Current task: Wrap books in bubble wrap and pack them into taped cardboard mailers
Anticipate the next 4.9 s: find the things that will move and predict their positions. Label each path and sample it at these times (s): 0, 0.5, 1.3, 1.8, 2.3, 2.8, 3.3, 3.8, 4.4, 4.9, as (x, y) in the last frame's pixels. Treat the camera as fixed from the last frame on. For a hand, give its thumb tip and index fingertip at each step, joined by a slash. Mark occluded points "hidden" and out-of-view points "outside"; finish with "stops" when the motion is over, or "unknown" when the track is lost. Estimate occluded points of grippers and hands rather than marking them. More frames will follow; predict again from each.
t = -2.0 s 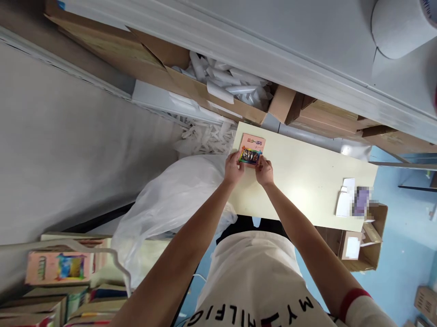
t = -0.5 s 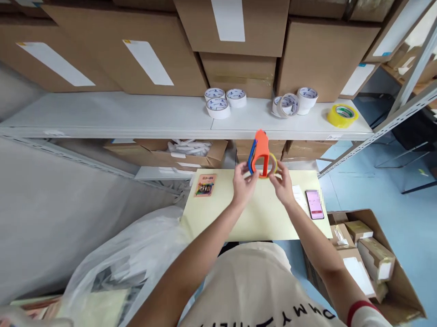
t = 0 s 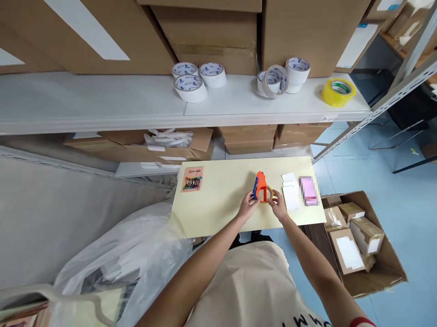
translucent white wrap sheet: hidden hidden hidden hidden hidden hidden hidden (80, 300) outside outside
left hand: (260, 199)/(256, 190) (268, 195)/(262, 187) (265, 201)/(258, 193) (224, 236)/(223, 232) unknown
right hand: (268, 198)/(271, 191) (271, 194)/(275, 187) (270, 197)/(280, 187) (265, 213)/(268, 203) (193, 271)/(197, 264) (154, 307)/(167, 296) (136, 279)/(131, 275) (131, 272)/(124, 273) outside (108, 276)/(130, 255)

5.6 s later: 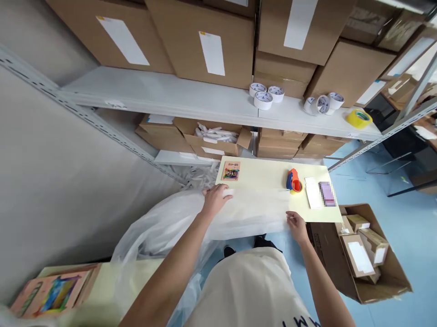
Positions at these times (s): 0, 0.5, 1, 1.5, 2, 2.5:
translucent white wrap sheet: (251, 209) (258, 194) (256, 196) (254, 196) (250, 190) (250, 190)
left hand: (230, 196)/(228, 190) (238, 186)/(237, 178) (248, 209)/(242, 197) (248, 211)/(241, 196) (229, 189)/(221, 183) (225, 181)/(223, 178)
right hand: (288, 218)/(285, 214) (281, 213)/(275, 207) (276, 211)/(272, 198) (271, 211)/(269, 195) (247, 192)/(249, 182) (233, 179)/(235, 175)

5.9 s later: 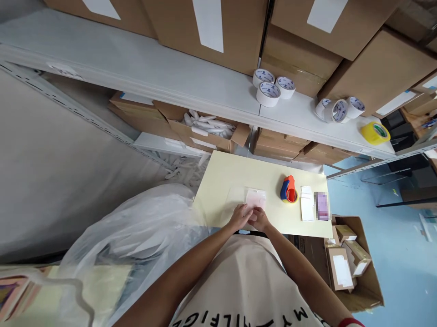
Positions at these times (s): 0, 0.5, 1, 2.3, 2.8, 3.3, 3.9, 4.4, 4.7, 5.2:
small pink book: (255, 201) (256, 209) (258, 204) (226, 172) (226, 168) stops
translucent white wrap sheet: (251, 203) (256, 208) (258, 203) (226, 170) (226, 165) stops
left hand: (252, 210)/(249, 207) (254, 209)/(252, 211) (256, 204)/(258, 208) (218, 182)/(217, 181) (222, 194)/(214, 189) (230, 240)/(228, 238) outside outside outside unknown
right hand: (248, 222)/(248, 214) (259, 219)/(261, 211) (254, 212)/(256, 204) (227, 189)/(232, 179) (228, 201)/(232, 188) (241, 230)/(240, 220) outside outside outside unknown

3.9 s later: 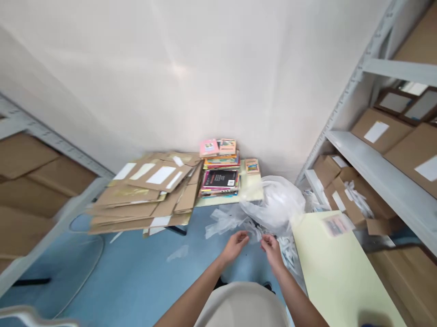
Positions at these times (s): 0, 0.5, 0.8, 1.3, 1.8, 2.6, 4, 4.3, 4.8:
small cardboard box with white labels: (159, 174) (159, 174) (159, 174) (154, 177) (147, 177) (160, 202) (366, 265) (365, 263) (357, 262)
left hand: (250, 238)/(249, 235) (183, 231)/(186, 230) (165, 223)/(170, 225) (148, 191)/(146, 192) (126, 192)/(132, 195) (119, 202)/(122, 202) unknown
right hand: (260, 238)/(261, 237) (183, 232)/(190, 230) (170, 219)/(178, 218) (165, 190)/(172, 191) (151, 191)/(160, 194) (208, 221)/(214, 219) outside/(398, 325) (397, 313)/(399, 311) (372, 312)/(374, 305)

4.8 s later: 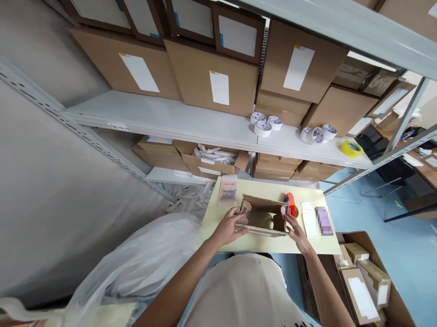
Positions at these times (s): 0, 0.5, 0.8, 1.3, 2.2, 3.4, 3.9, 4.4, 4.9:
orange and blue tape dispenser: (291, 205) (291, 205) (291, 205) (291, 205) (291, 205) (288, 204) (283, 207) (274, 215) (273, 216)
small cardboard box with white labels: (262, 215) (263, 219) (263, 219) (261, 221) (262, 219) (269, 212) (264, 217) (258, 229) (258, 229)
left hand: (247, 230)/(247, 216) (242, 220)/(235, 208) (242, 216)/(237, 205) (241, 217)/(238, 207) (248, 223)/(247, 208) (265, 234)/(262, 215) (259, 233)/(264, 215) (258, 207)/(262, 209) (254, 208)/(251, 212)
right hand: (288, 228)/(283, 217) (277, 219)/(285, 206) (285, 205)/(285, 197) (281, 214)/(279, 208) (278, 222)/(278, 213) (286, 206)/(290, 199) (292, 197)/(289, 203) (277, 206)/(279, 214) (273, 215)/(276, 213)

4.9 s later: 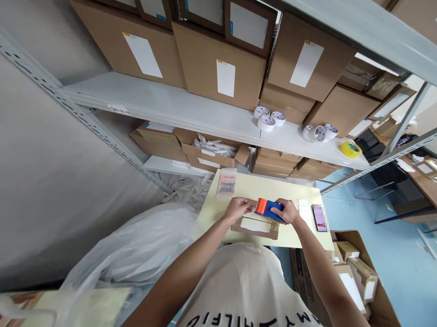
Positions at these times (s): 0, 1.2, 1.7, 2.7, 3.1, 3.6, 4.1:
orange and blue tape dispenser: (270, 210) (270, 215) (275, 210) (293, 210) (293, 210) (293, 211) (293, 215)
small cardboard box with white labels: (255, 223) (258, 215) (262, 212) (264, 202) (261, 205) (270, 204) (264, 209)
left hand: (253, 201)/(250, 204) (247, 215)/(238, 200) (248, 227)/(254, 198) (280, 224)/(278, 201) (279, 226)/(280, 215) (272, 211)/(266, 197) (246, 209)/(241, 208)
right hand: (271, 207)/(274, 207) (271, 213)/(277, 210) (275, 212)/(276, 208) (295, 211)/(292, 208) (286, 210)/(287, 209) (294, 223)/(289, 209) (269, 230)/(277, 208)

